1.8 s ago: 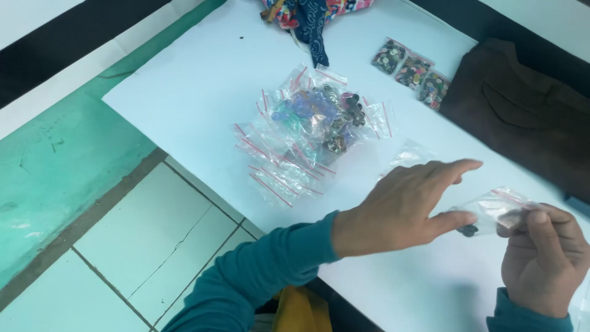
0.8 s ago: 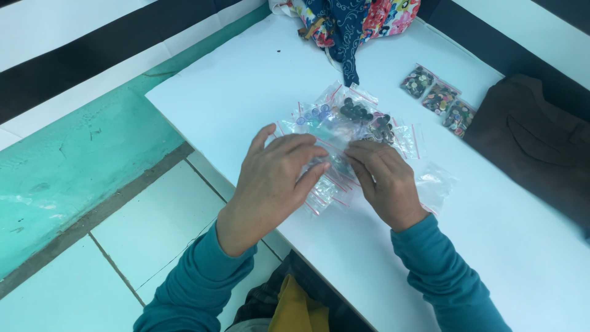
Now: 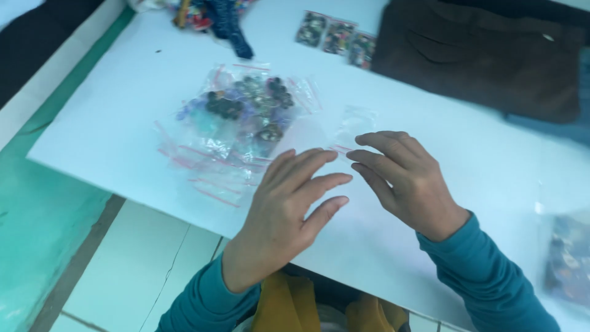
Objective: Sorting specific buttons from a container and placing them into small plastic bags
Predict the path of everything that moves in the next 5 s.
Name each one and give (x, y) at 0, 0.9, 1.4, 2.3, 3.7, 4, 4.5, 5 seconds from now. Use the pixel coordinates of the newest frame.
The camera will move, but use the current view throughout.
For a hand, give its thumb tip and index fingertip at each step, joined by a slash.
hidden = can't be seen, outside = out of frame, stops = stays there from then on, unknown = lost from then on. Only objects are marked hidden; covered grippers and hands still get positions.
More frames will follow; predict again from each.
left hand: (343, 199)/(349, 177) (576, 276)/(551, 266) (535, 270)/(545, 246) (543, 259)/(532, 273) (542, 249)/(550, 262) (541, 242)/(558, 246) (545, 260)/(562, 269) (542, 256)/(545, 264)
right hand: (355, 168)/(351, 156) outside (564, 307)/outside outside/(567, 254) outside/(584, 245) outside/(576, 246) outside (572, 289)/(572, 286)

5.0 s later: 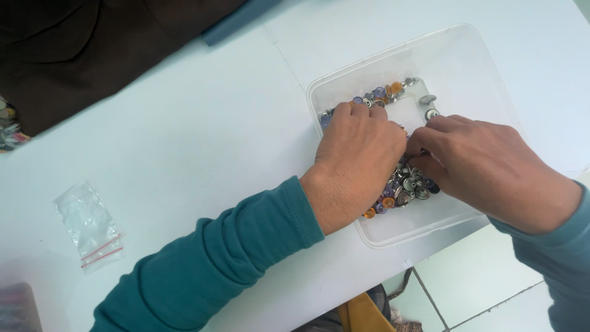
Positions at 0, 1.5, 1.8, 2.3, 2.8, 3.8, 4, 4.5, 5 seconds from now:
dark metal shank button: hidden (401, 146) (330, 197) (214, 216) (189, 166) (179, 166) (180, 166) stops
dark metal shank button: hidden (427, 124) (414, 127) (224, 221) (206, 166) (195, 157) stops
left hand: (373, 149)/(383, 154) (392, 142)/(388, 144) (319, 205)/(329, 195) (192, 232)/(213, 221) (177, 174)/(178, 170) (165, 169)/(172, 164) (189, 190)/(198, 177) (357, 119)/(383, 124) (379, 92)/(394, 100)
right hand: (417, 161)/(418, 154) (435, 126)/(435, 125) (423, 128)/(420, 126) (228, 232)/(228, 227) (206, 168)/(207, 162) (179, 206)/(183, 203) (210, 247)/(210, 238) (459, 126)/(459, 115) (434, 141)/(420, 139)

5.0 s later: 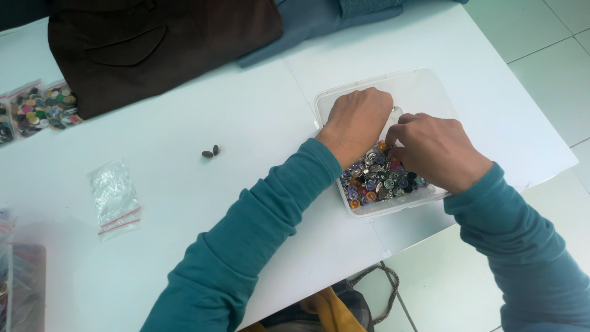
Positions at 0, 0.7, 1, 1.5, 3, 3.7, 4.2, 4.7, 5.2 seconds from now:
dark metal shank button: hidden hidden hidden (412, 147) (219, 163) stops
left hand: (363, 115)/(375, 121) (357, 131)/(365, 136) (368, 130)/(378, 139) (380, 137)/(386, 151) (194, 174)/(183, 180) (192, 175)/(184, 178) (208, 184)/(208, 181) (362, 150)/(376, 156) (345, 152)/(358, 159)
right hand: (403, 152)/(393, 151) (412, 150)/(408, 151) (406, 150)/(403, 152) (420, 148)/(419, 144) (230, 162)/(230, 156) (228, 160)/(228, 155) (231, 183)/(221, 178) (410, 128)/(414, 128) (419, 141)/(417, 147)

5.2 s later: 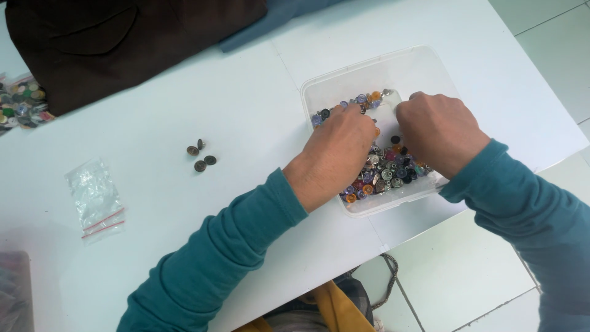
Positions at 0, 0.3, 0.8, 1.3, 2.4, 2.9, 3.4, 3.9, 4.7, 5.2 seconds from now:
dark metal shank button: hidden hidden hidden hidden (211, 188) (218, 181) (217, 178) (205, 180) (199, 183) (199, 183)
dark metal shank button: hidden hidden hidden hidden (274, 245) (218, 179) (218, 179) (214, 175) stops
left hand: (347, 141)/(361, 148) (335, 168)/(345, 181) (336, 160)/(344, 177) (355, 169)/(361, 173) (172, 205)/(174, 205) (193, 195)/(183, 196) (190, 191)/(183, 192) (177, 191)/(172, 179) (341, 164)/(355, 175) (342, 165)/(355, 169)
right hand: (427, 127)/(425, 133) (395, 164)/(421, 165) (407, 145)/(410, 157) (382, 172)/(385, 162) (282, 241)/(272, 232) (222, 180)/(218, 174) (222, 180)/(217, 175) (212, 195)/(194, 180) (379, 178)/(371, 166) (375, 176)/(362, 170)

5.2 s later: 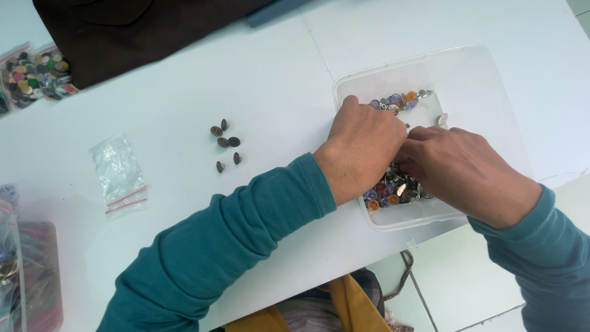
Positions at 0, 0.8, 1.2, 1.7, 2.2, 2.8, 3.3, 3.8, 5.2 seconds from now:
dark metal shank button: hidden hidden hidden hidden (254, 152) (233, 184) (223, 179) (218, 174) (218, 174)
dark metal shank button: hidden hidden hidden hidden (342, 154) (240, 175) (241, 174) hidden (238, 168)
left hand: (370, 151)/(384, 156) (377, 124)/(377, 126) (370, 117)/(374, 123) (375, 114)/(377, 119) (238, 162)/(230, 164) (215, 192)/(213, 189) (206, 190)/(203, 187) (209, 189)/(204, 180) (415, 165)/(422, 174)
right hand: (406, 164)/(391, 158) (398, 169)/(382, 158) (372, 177)/(355, 165) (368, 172)/(367, 166) (349, 164)/(353, 150) (241, 180)/(244, 175) (242, 180)/(247, 174) (241, 189)/(234, 178) (430, 173)/(434, 174)

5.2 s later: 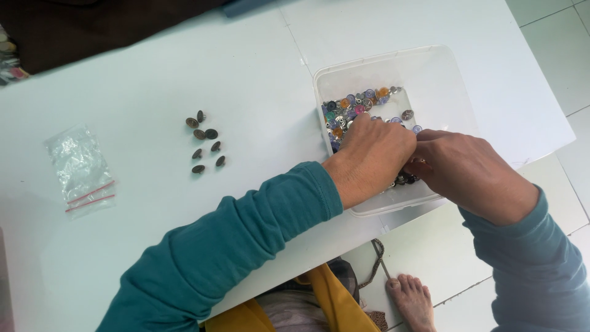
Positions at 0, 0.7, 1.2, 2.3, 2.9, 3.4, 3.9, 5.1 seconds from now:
empty clear zip bag: (81, 170) (81, 170) (81, 170) (94, 162) (103, 152) (137, 170) (172, 177) (160, 179)
dark metal shank button: hidden (260, 171) (199, 198) hidden hidden hidden hidden hidden
dark metal shank button: hidden (290, 182) (204, 197) hidden hidden (180, 214) stops
left hand: (390, 158)/(396, 166) (253, 173)/(247, 176) (190, 203)/(188, 199) (79, 171)/(81, 165) (84, 182)/(79, 167) (131, 178)/(122, 184) (163, 171)/(149, 190) (172, 207)/(154, 166)
right hand: (404, 165)/(407, 166) (312, 176)/(315, 166) (229, 188)/(229, 180) (160, 175)/(152, 170) (113, 173)/(125, 169) (136, 171)/(122, 172) (158, 213)/(150, 196) (198, 121)/(196, 111)

